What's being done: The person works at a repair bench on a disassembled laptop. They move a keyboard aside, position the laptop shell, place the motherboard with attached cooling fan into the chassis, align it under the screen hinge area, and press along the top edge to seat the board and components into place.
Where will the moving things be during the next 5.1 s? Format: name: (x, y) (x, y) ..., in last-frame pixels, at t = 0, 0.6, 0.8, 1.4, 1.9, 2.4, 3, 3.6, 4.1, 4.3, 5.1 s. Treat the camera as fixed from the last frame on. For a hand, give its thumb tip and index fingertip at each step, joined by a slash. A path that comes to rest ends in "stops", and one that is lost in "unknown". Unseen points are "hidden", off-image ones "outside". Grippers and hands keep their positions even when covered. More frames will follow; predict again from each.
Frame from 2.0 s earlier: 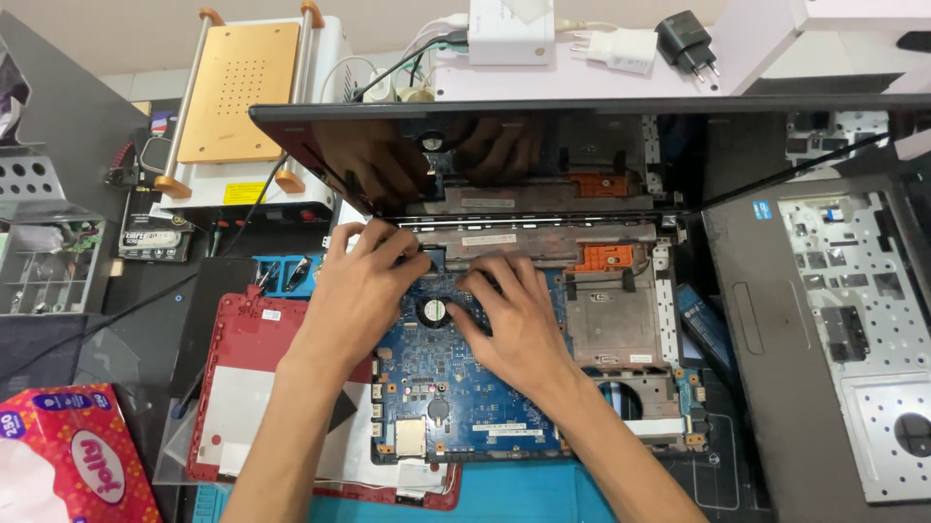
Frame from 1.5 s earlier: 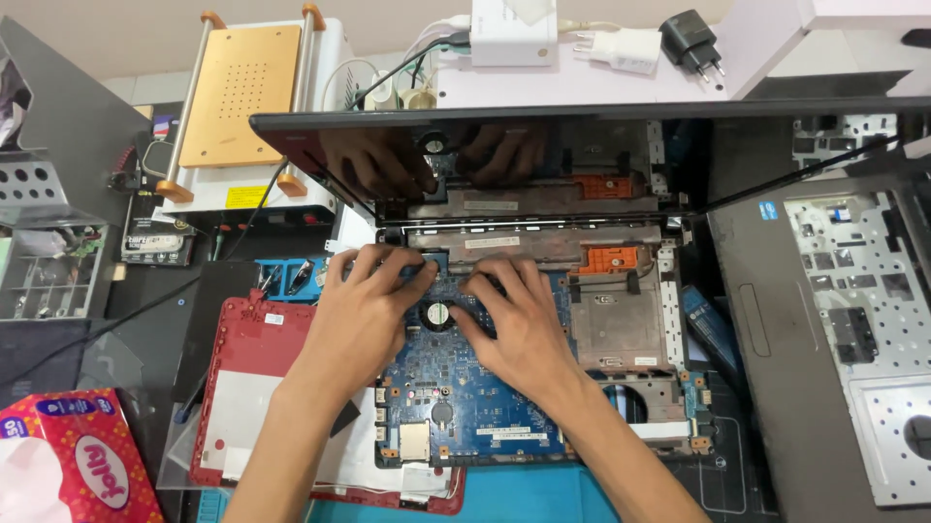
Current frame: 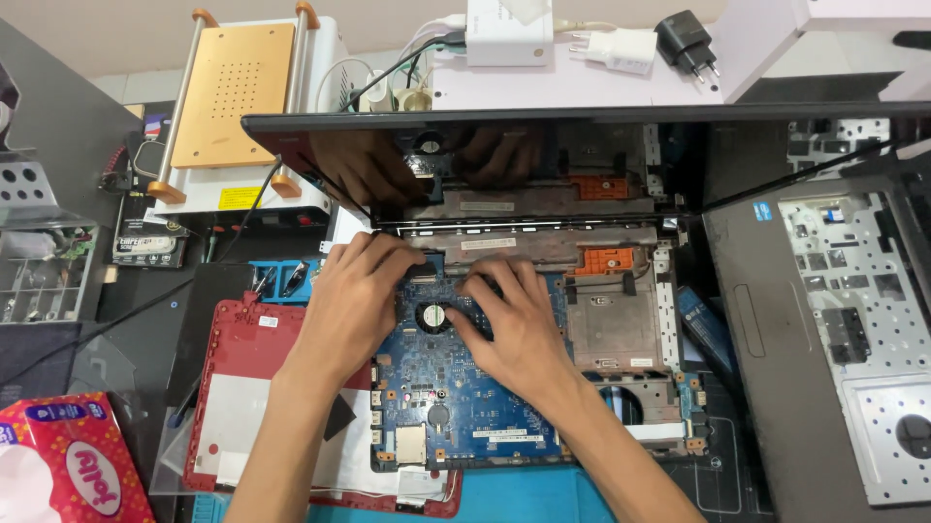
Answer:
left hand: (385, 293)/(415, 261) (408, 270)/(416, 257) (416, 266)/(428, 254) (422, 264)/(410, 257) (421, 277)/(418, 257) (424, 272)/(408, 257) (394, 291)/(417, 258) (398, 285)/(424, 263) (407, 267)/(409, 264) (408, 269)/(410, 265) (407, 274)/(416, 262)
right hand: (452, 318)/(463, 293) (453, 319)/(462, 293) (454, 318)/(463, 294) (451, 319)/(445, 274) (453, 317)/(437, 275) (457, 319)/(432, 275) (451, 317)/(436, 272) (451, 316)/(441, 266) (452, 316)/(441, 275) stops

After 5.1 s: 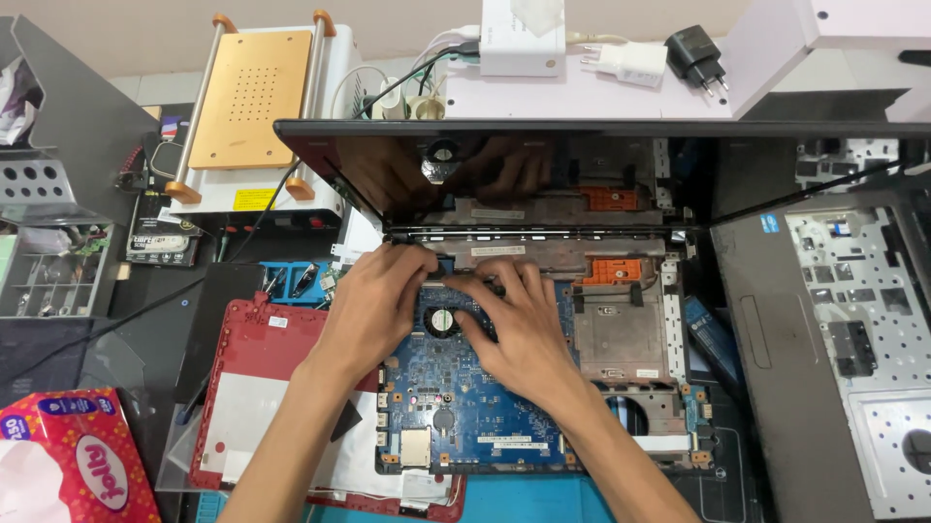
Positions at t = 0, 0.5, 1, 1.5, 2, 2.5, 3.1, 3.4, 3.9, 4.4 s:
left hand: (417, 276)/(426, 264) (405, 281)/(419, 271) (408, 282)/(420, 273) (408, 280)/(414, 267) (408, 277)/(411, 263) (411, 267)/(409, 253) (433, 280)/(420, 255) (413, 275)/(412, 257) (420, 273)/(423, 250) (419, 276)/(425, 261)
right hand: (458, 319)/(450, 282) (459, 319)/(450, 282) (458, 320)/(448, 265) (457, 320)/(440, 264) (459, 320)/(453, 247) (458, 319)/(454, 245) (460, 324)/(468, 227) (460, 324)/(454, 245) (463, 318)/(447, 278) (460, 322)/(447, 281)

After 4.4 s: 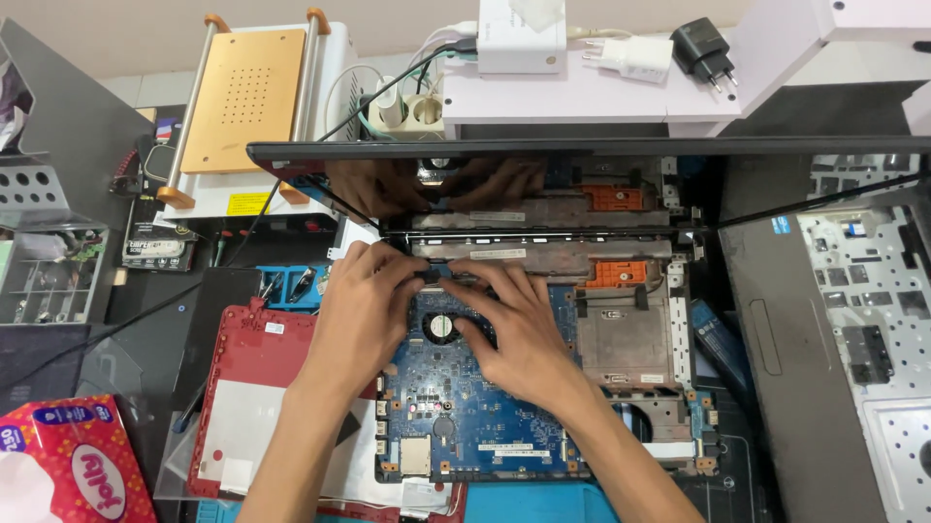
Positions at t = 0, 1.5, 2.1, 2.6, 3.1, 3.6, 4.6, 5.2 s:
left hand: (415, 284)/(421, 268) (401, 302)/(428, 277) (399, 302)/(427, 277) (397, 304)/(423, 277) (398, 305)/(427, 279) (403, 320)/(430, 288) (394, 303)/(411, 286) (407, 292)/(420, 272)

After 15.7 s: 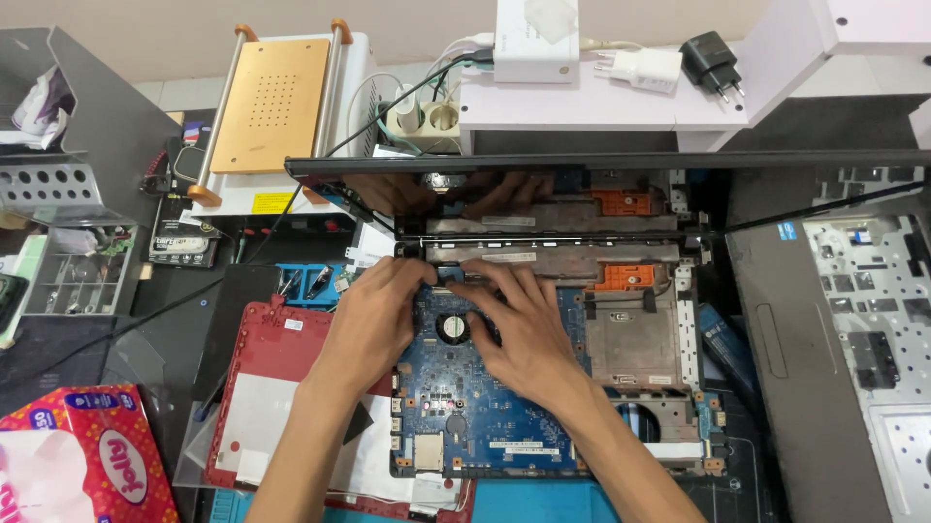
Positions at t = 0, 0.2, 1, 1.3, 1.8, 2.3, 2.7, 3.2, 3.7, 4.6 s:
left hand: (400, 297)/(424, 276) (403, 298)/(425, 277) (416, 289)/(430, 276) (418, 289)/(432, 279) stops

